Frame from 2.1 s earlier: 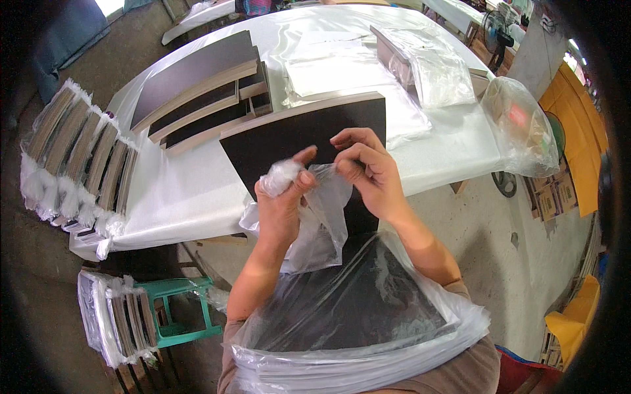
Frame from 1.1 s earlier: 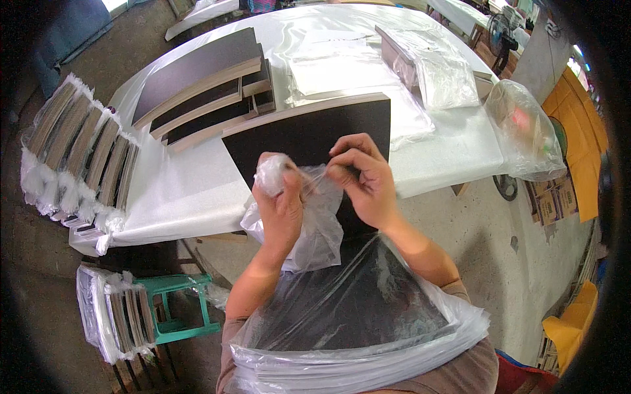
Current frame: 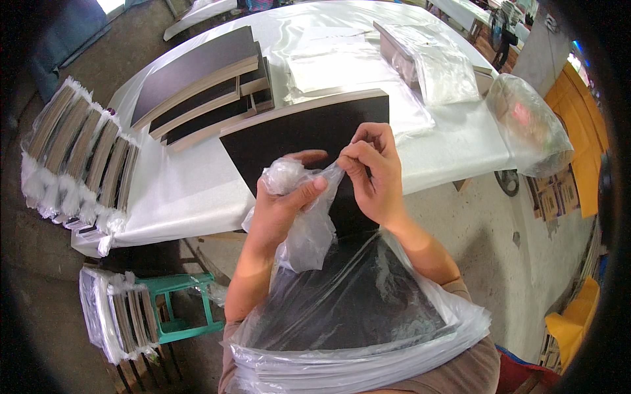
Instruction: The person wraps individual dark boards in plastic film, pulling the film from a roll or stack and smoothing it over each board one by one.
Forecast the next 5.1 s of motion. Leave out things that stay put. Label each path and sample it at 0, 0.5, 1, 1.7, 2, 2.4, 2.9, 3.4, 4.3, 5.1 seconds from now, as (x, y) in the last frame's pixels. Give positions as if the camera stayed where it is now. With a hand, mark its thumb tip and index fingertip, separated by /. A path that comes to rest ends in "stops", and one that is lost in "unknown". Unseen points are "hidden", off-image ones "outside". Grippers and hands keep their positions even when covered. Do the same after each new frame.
bunch of clear plastic bags: (283, 195) (297, 216) (283, 241) (253, 236) (206, 240) (269, 219) (264, 225) (256, 255) (271, 247) (271, 254)
black and white board: (308, 148) (308, 148) (308, 148) (308, 148) (308, 148) (308, 167) (312, 186) (320, 208) (351, 308) (351, 305)
clear plastic bag: (315, 212) (342, 197) (374, 194) (365, 205) (313, 211) (307, 152) (312, 179) (324, 203) (356, 313) (355, 309)
left hand: (322, 181)/(313, 180) (320, 203)/(322, 202) (241, 220)/(267, 186) (233, 236)/(246, 211) (226, 252)/(228, 211) (239, 174)/(217, 134) (224, 188)/(218, 170) (243, 215)/(251, 205) (278, 242)/(278, 244) (277, 251)/(270, 240)
right hand: (340, 159)/(346, 156) (370, 150)/(350, 155) (438, 233)/(395, 193) (442, 207)/(401, 142) (429, 223)/(382, 160) (387, 130)/(398, 90) (400, 152)/(411, 134) (426, 188)/(413, 169) (384, 229)/(387, 222) (381, 230)/(388, 219)

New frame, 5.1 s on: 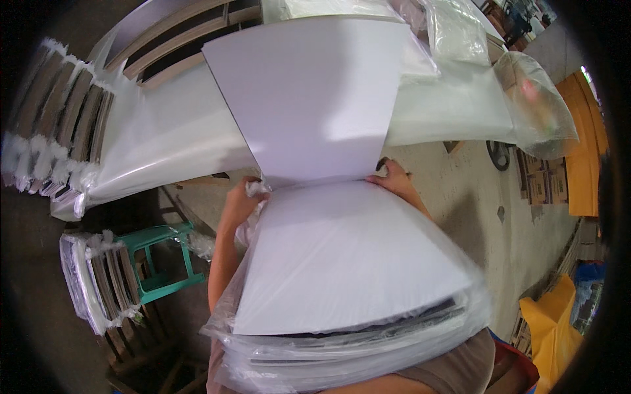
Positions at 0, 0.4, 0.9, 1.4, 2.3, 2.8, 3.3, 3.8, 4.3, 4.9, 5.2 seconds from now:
bunch of clear plastic bags: (254, 197) (115, 168) (281, 132) (273, 137) (201, 130) (219, 137) (227, 143) (217, 140) (149, 140) (195, 181) (170, 178)
clear plastic bag: hidden hidden (302, 71) (308, 85) (318, 110) (352, 74) (348, 91) (364, 46) (280, 140) (384, 122) (278, 74)
left hand: (261, 193)/(253, 181) (40, 153)/(59, 93) (301, 119)/(301, 103) (290, 103)/(299, 99) (309, 125)/(289, 72) (313, 94)/(300, 97) (307, 97)/(298, 113) (287, 104)/(282, 116) (159, 133)/(160, 106) (188, 157)/(182, 113) (203, 168)/(189, 118)
right hand: (374, 177)/(381, 167) (360, 141)/(357, 107) (329, 98)/(333, 94) (320, 95)/(324, 78) (341, 93)/(349, 82) (341, 87)/(352, 84) (340, 93)/(357, 90) (360, 67)/(344, 70) (371, 178)/(338, 142) (406, 162)/(374, 108) (438, 153)/(402, 93)

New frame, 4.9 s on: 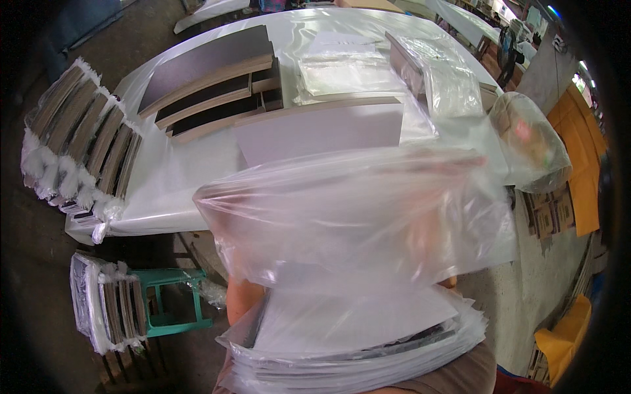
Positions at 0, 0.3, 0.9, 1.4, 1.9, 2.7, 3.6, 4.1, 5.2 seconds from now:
bunch of clear plastic bags: (222, 236) (201, 232) (254, 228) (263, 264) (233, 252) (305, 187) (287, 187) (281, 195) (250, 188)
black and white board: (320, 148) (320, 148) (327, 187) (341, 297) stops
clear plastic bag: (355, 217) (301, 200) (326, 173) (339, 297) (344, 296) stops
clear plastic bag: hidden hidden hidden hidden hidden (324, 182) (329, 178) (345, 177) (333, 180)
left hand: (218, 216)/(213, 178) (230, 227)/(219, 183) (230, 198)/(227, 181) (279, 260)/(284, 247) (195, 223)/(192, 210) (307, 177)/(311, 172) (312, 177)/(313, 164) (215, 178)/(234, 187) (324, 176)/(309, 149)
right hand: (396, 225)/(372, 180) (424, 215)/(395, 165) (421, 151)/(423, 130) (411, 248)/(407, 233) (406, 216)/(407, 209) (337, 156)/(337, 164) (336, 159)/(345, 149) (383, 133)/(381, 139) (350, 150)/(360, 147)

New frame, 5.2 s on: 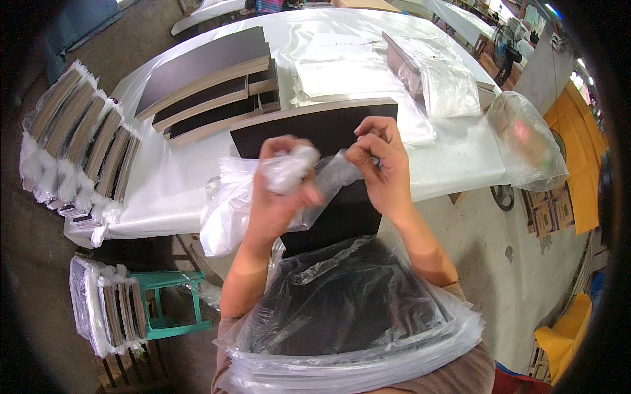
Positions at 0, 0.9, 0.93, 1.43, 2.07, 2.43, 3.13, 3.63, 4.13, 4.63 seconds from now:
bunch of clear plastic bags: (246, 192) (255, 197) (255, 196) (278, 194) (276, 191) (288, 206) (278, 214) (256, 220) (257, 229) (274, 253)
clear plastic bag: (330, 182) (331, 168) (331, 168) (332, 169) (320, 176) (345, 173) (344, 211) (305, 211) (370, 195) (373, 252)
left hand: (320, 179)/(306, 152) (324, 169)/(320, 162) (321, 168)/(318, 160) (311, 170)/(311, 155) (288, 162)/(290, 162) (330, 185)/(315, 174) (291, 203)/(306, 194) (207, 175)/(230, 170) (227, 196)/(247, 179) (225, 205)/(243, 185)
right hand: (347, 152)/(356, 149) (335, 168)/(352, 165) (335, 168)/(351, 165) (334, 166)/(338, 153) (339, 159)/(339, 154) (361, 139)/(352, 147) (383, 165)/(367, 175) (372, 243)/(329, 217) (436, 273)/(360, 272) (383, 283)/(358, 269)

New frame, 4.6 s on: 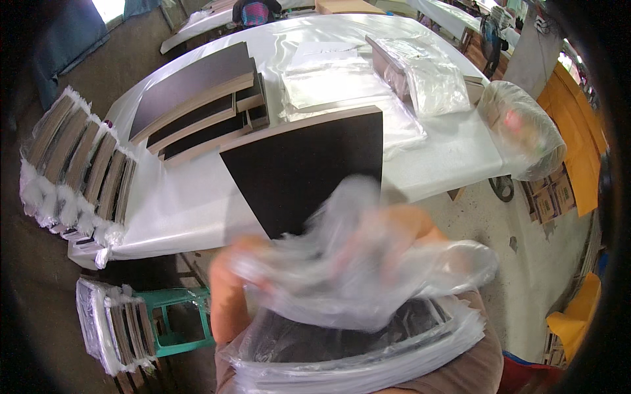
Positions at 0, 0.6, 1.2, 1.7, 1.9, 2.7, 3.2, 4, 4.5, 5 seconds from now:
bunch of clear plastic bags: (266, 271) (269, 264) (253, 242) (228, 286) (250, 283) (174, 262) (279, 219) (217, 242) (269, 195) (277, 199)
black and white board: (308, 172) (308, 172) (299, 187) (307, 282) (328, 285) (333, 311) stops
clear plastic bag: (355, 266) (366, 194) (282, 177) (290, 282) (322, 286) (333, 312) stops
clear plastic bag: hidden hidden hidden hidden hidden hidden (301, 215) (319, 219) (313, 219) (311, 235)
left hand: (214, 230)/(230, 208) (258, 255)/(251, 220) (214, 197)/(210, 171) (247, 281)/(248, 258) (270, 276)/(272, 262) (140, 240)/(131, 222) (288, 209)/(284, 176) (193, 202)/(188, 199) (308, 179)/(303, 172) (304, 189)/(292, 172)
right hand: (376, 290)/(350, 278) (415, 252)/(370, 211) (367, 153)/(373, 114) (438, 253)/(422, 213) (411, 249)/(399, 226) (393, 205)/(389, 194) (296, 201)/(300, 198) (354, 158)/(362, 136) (328, 167)/(327, 172) (342, 164)/(333, 156)

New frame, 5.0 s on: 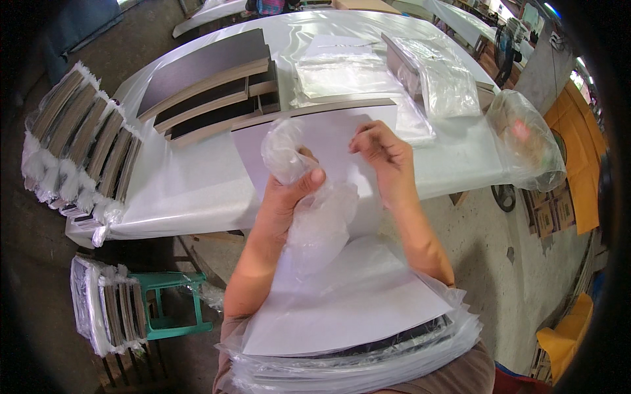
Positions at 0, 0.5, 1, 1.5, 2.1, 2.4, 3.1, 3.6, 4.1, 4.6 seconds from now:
bunch of clear plastic bags: (296, 177) (309, 209) (187, 182) (218, 247) (240, 209) (254, 216) (272, 249) (197, 218) (298, 201) (274, 209)
black and white board: (319, 160) (319, 160) (319, 160) (319, 160) (315, 182) (322, 188) (348, 299) (340, 296) stops
clear plastic bag: (325, 217) (348, 204) (287, 222) (348, 223) (307, 151) (322, 179) (349, 303) (340, 298) stops
clear plastic bag: hidden hidden hidden hidden hidden hidden hidden hidden (315, 173) (358, 168)
left hand: (324, 169)/(312, 153) (331, 209)/(331, 189) (202, 177)/(223, 157) (191, 202)/(198, 179) (232, 164)/(222, 136) (224, 190)/(222, 180) (277, 246)/(280, 244) (164, 185)/(187, 153) (278, 165)/(306, 161) (191, 184)/(204, 188)
right hand: (364, 150)/(355, 141) (385, 139)/(371, 146) (412, 279)/(379, 276) (382, 273)/(346, 252) (398, 142)/(403, 102) (408, 161)/(417, 133) (383, 238)/(380, 228) (392, 190)/(398, 176) (318, 158)/(324, 165) (395, 131)/(393, 124)

